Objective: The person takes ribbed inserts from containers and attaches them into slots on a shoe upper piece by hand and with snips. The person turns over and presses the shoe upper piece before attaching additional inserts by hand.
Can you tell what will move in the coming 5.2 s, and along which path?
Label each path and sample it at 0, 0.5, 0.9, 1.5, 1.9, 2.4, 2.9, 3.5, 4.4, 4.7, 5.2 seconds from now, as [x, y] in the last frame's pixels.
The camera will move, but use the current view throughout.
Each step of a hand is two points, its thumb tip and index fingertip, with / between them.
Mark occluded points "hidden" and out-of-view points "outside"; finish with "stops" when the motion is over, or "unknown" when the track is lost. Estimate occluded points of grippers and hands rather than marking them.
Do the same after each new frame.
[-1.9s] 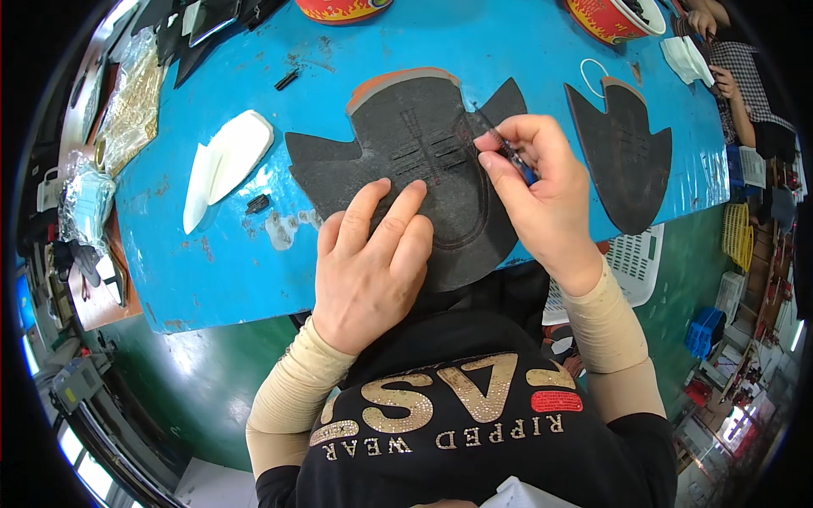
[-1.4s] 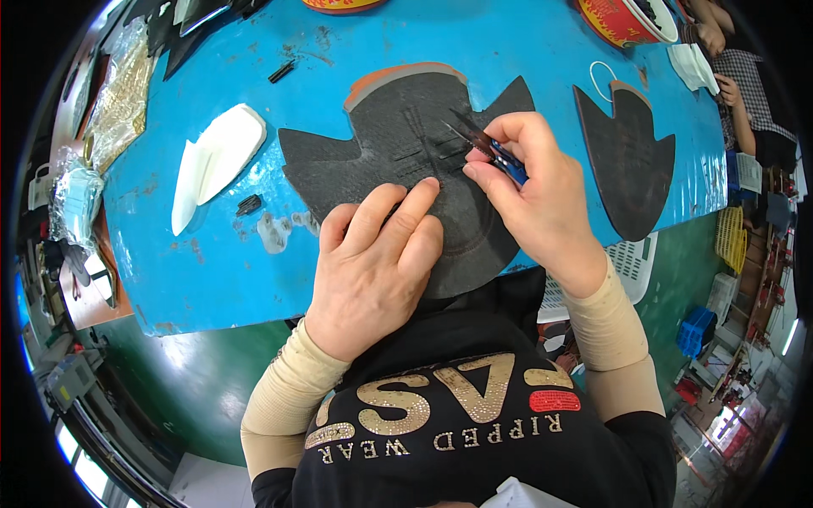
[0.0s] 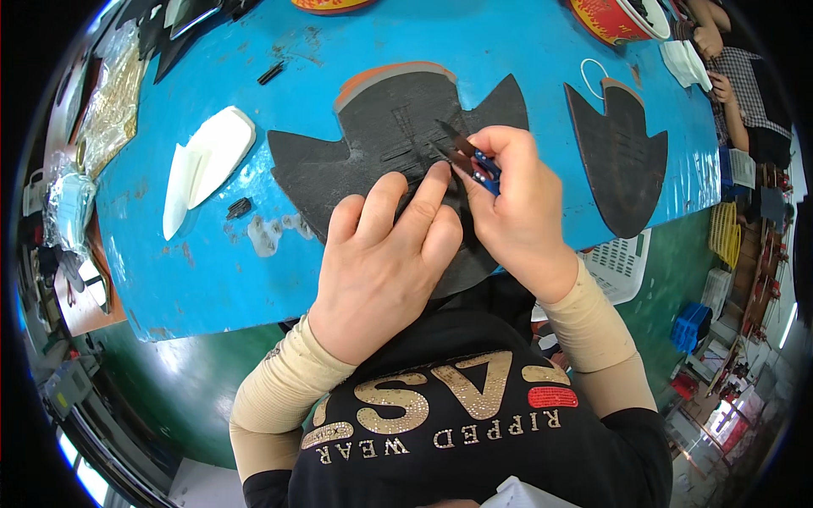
blue-handled thread snips: [473, 159] [469, 144] [461, 149] [487, 136] [440, 131] [528, 143] [535, 232] [707, 162] [506, 79] [508, 65] [508, 65]
black and brown shoe upper: [404, 159] [404, 159] [404, 159] [404, 159] [404, 159] [404, 159] [409, 172] [627, 136] [626, 162] stops
small black ribbed insert: hidden hidden hidden hidden hidden hidden hidden hidden [371, 250] [382, 260] [416, 262]
left hand: [425, 241]/[432, 222] [426, 234]/[434, 213] [417, 231]/[430, 212] [366, 258]/[365, 250] [373, 246]/[366, 243] [346, 244]/[344, 247] [345, 245]/[344, 247] [336, 241]/[335, 239] [349, 258]/[361, 221] [358, 271]/[373, 237] [410, 280]/[410, 253]
right hand: [467, 170]/[475, 144] [457, 158]/[481, 133] [460, 150]/[478, 130] [465, 142]/[489, 121] [428, 135]/[456, 116] [490, 143]/[527, 127] [480, 196]/[529, 200] [687, 140]/[690, 147] [493, 102]/[513, 64] [483, 125]/[492, 89] [428, 274]/[442, 247]

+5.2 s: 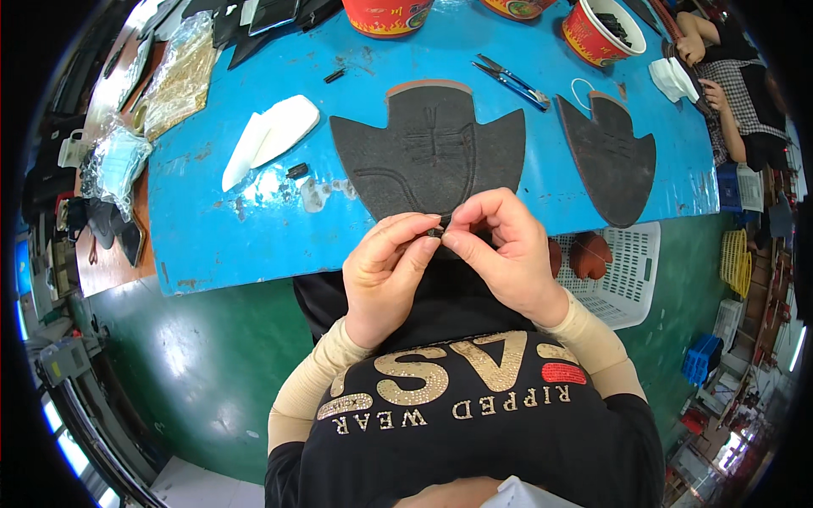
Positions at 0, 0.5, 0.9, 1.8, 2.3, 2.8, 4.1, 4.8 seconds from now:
left hand: [432, 245]/[434, 220] [436, 251]/[441, 229] [435, 251]/[432, 233] [430, 245]/[429, 227] [431, 244]/[434, 227] [434, 241]/[430, 217] [455, 231]/[455, 223] [444, 206]/[444, 194]
right hand: [447, 238]/[459, 216] [451, 241]/[457, 226] [448, 243]/[453, 228] [448, 235]/[458, 222] [444, 237]/[462, 223] [440, 232]/[463, 220] [472, 167]/[462, 154] [468, 166]/[459, 154]

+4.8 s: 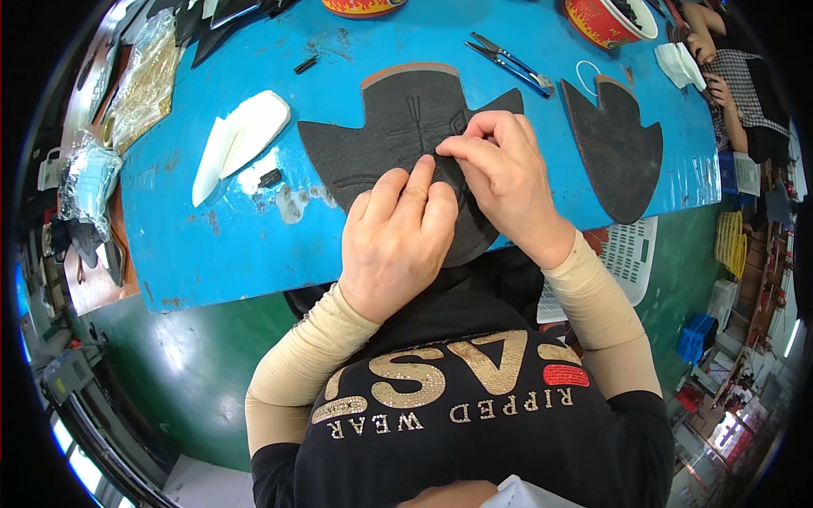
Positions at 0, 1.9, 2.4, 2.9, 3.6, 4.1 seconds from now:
left hand: [437, 205]/[437, 192] [452, 237]/[447, 226] [451, 234]/[445, 224] [453, 235]/[447, 222] [439, 221]/[438, 214] [419, 213]/[420, 200]
right hand: [463, 157]/[452, 146] [463, 152]/[469, 144] [471, 145]/[481, 137] [460, 155]/[468, 147] [456, 150]/[463, 142] [484, 128]/[491, 121]

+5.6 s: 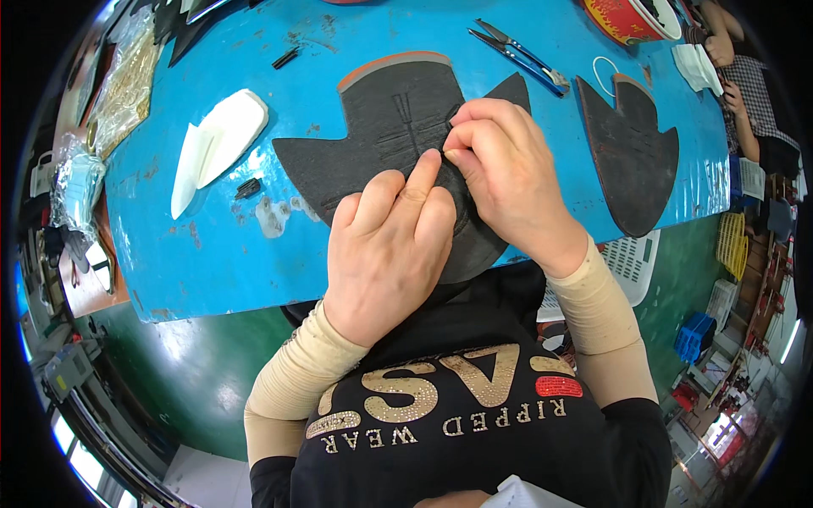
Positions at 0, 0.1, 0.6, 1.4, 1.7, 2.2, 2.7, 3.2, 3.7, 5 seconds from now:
small black ribbed insert: hidden hidden hidden [419, 252] [419, 252] [423, 277] [393, 260] hidden hidden hidden
left hand: [434, 216]/[436, 201] [432, 215]/[436, 200] [430, 213]/[432, 197] [416, 269]/[420, 236] [420, 270]/[417, 238] [428, 296]/[413, 276] [399, 268]/[391, 252] [397, 234]/[403, 217] [397, 232]/[406, 210] [388, 225]/[387, 213]
right hand: [452, 151]/[460, 144] [456, 152]/[463, 143] [472, 175]/[458, 153] [419, 275]/[434, 251] [424, 258]/[442, 246] [440, 280]/[459, 261] [458, 224]/[488, 206] [436, 174]/[443, 162] [434, 172]/[434, 162] [470, 171]/[444, 146]

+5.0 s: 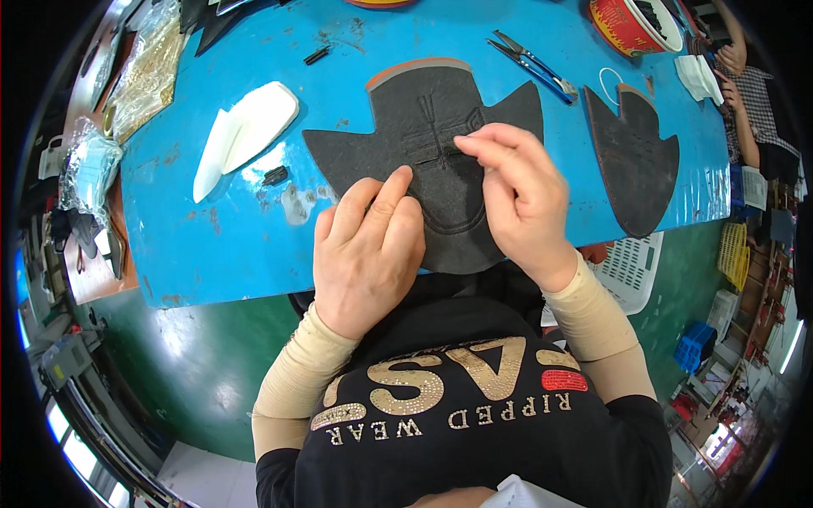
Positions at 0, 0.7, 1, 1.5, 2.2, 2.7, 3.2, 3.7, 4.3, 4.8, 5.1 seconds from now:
right hand: [484, 170]/[462, 145] [469, 184]/[448, 164] [457, 178]/[445, 159] [443, 160]/[448, 151] [443, 161]/[448, 151] [443, 158]/[446, 150] [436, 158]/[441, 149] [494, 186]/[476, 165] [465, 193]/[443, 163] [469, 189]/[448, 160] [469, 190]/[452, 171]

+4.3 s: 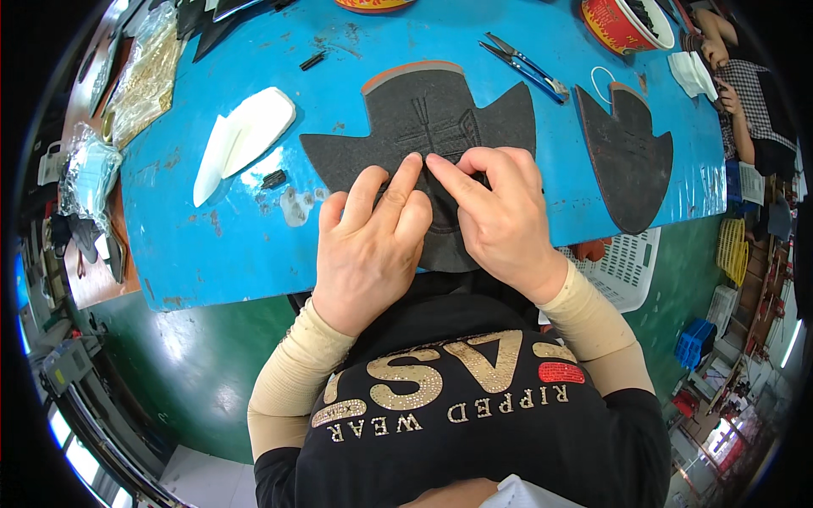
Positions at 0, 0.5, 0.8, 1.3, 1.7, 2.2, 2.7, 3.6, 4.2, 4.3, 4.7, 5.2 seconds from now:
black and brown shoe upper: [422, 149] [422, 149] [422, 149] [422, 149] [422, 149] [422, 149] [431, 156] [502, 123] [476, 133] [468, 135] [470, 156] hidden
small black ribbed insert: hidden hidden hidden hidden hidden hidden [377, 260] [478, 270] [479, 256] hidden hidden hidden
left hand: [407, 218]/[410, 207] [398, 215]/[399, 204] [404, 214]/[406, 205] [399, 215]/[405, 199] [397, 216]/[400, 203] [380, 210]/[384, 196] [369, 262]/[374, 251] [461, 269]/[470, 259] [462, 256]/[462, 249] [460, 253]/[459, 248] [458, 258]/[451, 250] [461, 259]/[450, 266]
right hand: [460, 194]/[437, 164] [464, 189]/[442, 161] [464, 191]/[447, 173] [447, 197]/[430, 166] [475, 185]/[462, 161] [456, 265]/[440, 195] [501, 229]/[501, 207] [611, 149]/[568, 105] [587, 147]/[520, 116] [586, 146]/[518, 117] [581, 147]/[516, 125] unknown

